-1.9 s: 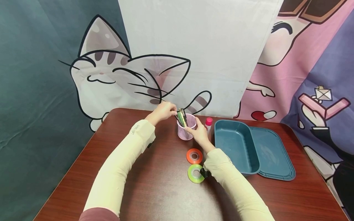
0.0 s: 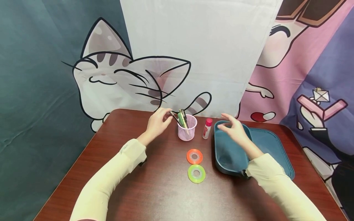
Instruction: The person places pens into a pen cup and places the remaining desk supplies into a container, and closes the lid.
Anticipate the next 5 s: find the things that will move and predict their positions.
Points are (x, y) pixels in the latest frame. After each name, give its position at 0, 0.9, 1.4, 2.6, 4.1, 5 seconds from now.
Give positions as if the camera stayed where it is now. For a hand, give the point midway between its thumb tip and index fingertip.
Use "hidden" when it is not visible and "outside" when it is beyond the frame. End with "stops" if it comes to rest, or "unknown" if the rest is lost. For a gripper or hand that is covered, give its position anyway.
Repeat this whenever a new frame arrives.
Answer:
orange tape roll: (194, 157) (194, 157) (194, 157) (195, 156) (198, 156) (206, 146)
left hand: (171, 114) (183, 139) (188, 147) (192, 156) (197, 157) (206, 148)
right hand: (219, 120) (249, 129) (253, 136) (254, 142) stops

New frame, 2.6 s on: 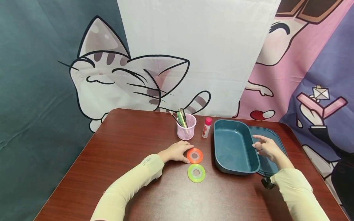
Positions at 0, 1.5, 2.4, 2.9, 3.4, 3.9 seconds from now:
orange tape roll: (195, 156) (197, 156) (205, 146) (217, 144) (226, 146) (231, 151)
left hand: (192, 155) (197, 156) (206, 147) (218, 146) (226, 146) (231, 152)

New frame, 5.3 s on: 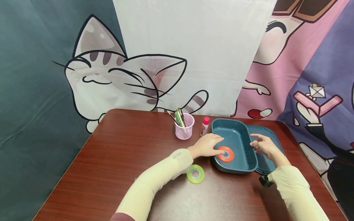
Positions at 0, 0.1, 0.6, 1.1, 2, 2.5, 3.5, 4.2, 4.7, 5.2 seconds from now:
green tape roll: (195, 174) (195, 174) (195, 174) (195, 174) (195, 174) (196, 174) (196, 170) (206, 155) (217, 147) (224, 141)
left hand: (224, 147) (221, 146) (205, 155) (196, 165) (194, 175) (195, 176) (196, 171) (206, 157) (218, 148) (224, 142)

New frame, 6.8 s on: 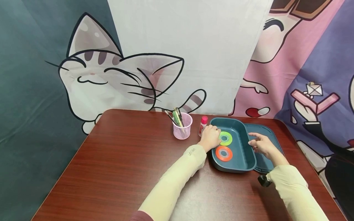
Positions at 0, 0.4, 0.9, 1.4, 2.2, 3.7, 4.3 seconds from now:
glue stick with red cap: (202, 126) (202, 126) (202, 126) (202, 126) (204, 125) (212, 120) (222, 125)
left hand: (221, 136) (224, 128) (217, 117) (208, 116) (205, 120) (214, 114) (225, 117)

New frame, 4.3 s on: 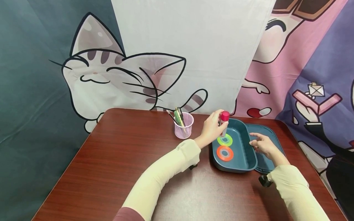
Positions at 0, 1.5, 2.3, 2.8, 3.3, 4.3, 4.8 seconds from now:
glue stick with red cap: (224, 125) (237, 149) (241, 153) stops
left hand: (226, 117) (239, 139) (242, 143) (241, 145) (241, 145) (226, 131) (215, 133)
right hand: (251, 139) (251, 139) (250, 139) (251, 139) (250, 139) (276, 144) (289, 151)

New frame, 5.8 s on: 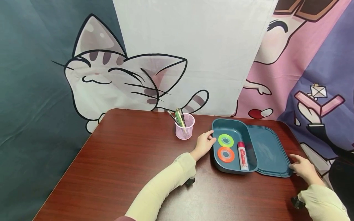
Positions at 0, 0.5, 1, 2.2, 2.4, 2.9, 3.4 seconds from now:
teal container lid: (267, 151) (268, 151) (271, 149) (277, 136) (276, 137) (271, 138) (266, 138)
right hand: (293, 162) (293, 162) (299, 158) (312, 142) (312, 142) (306, 141) (293, 138)

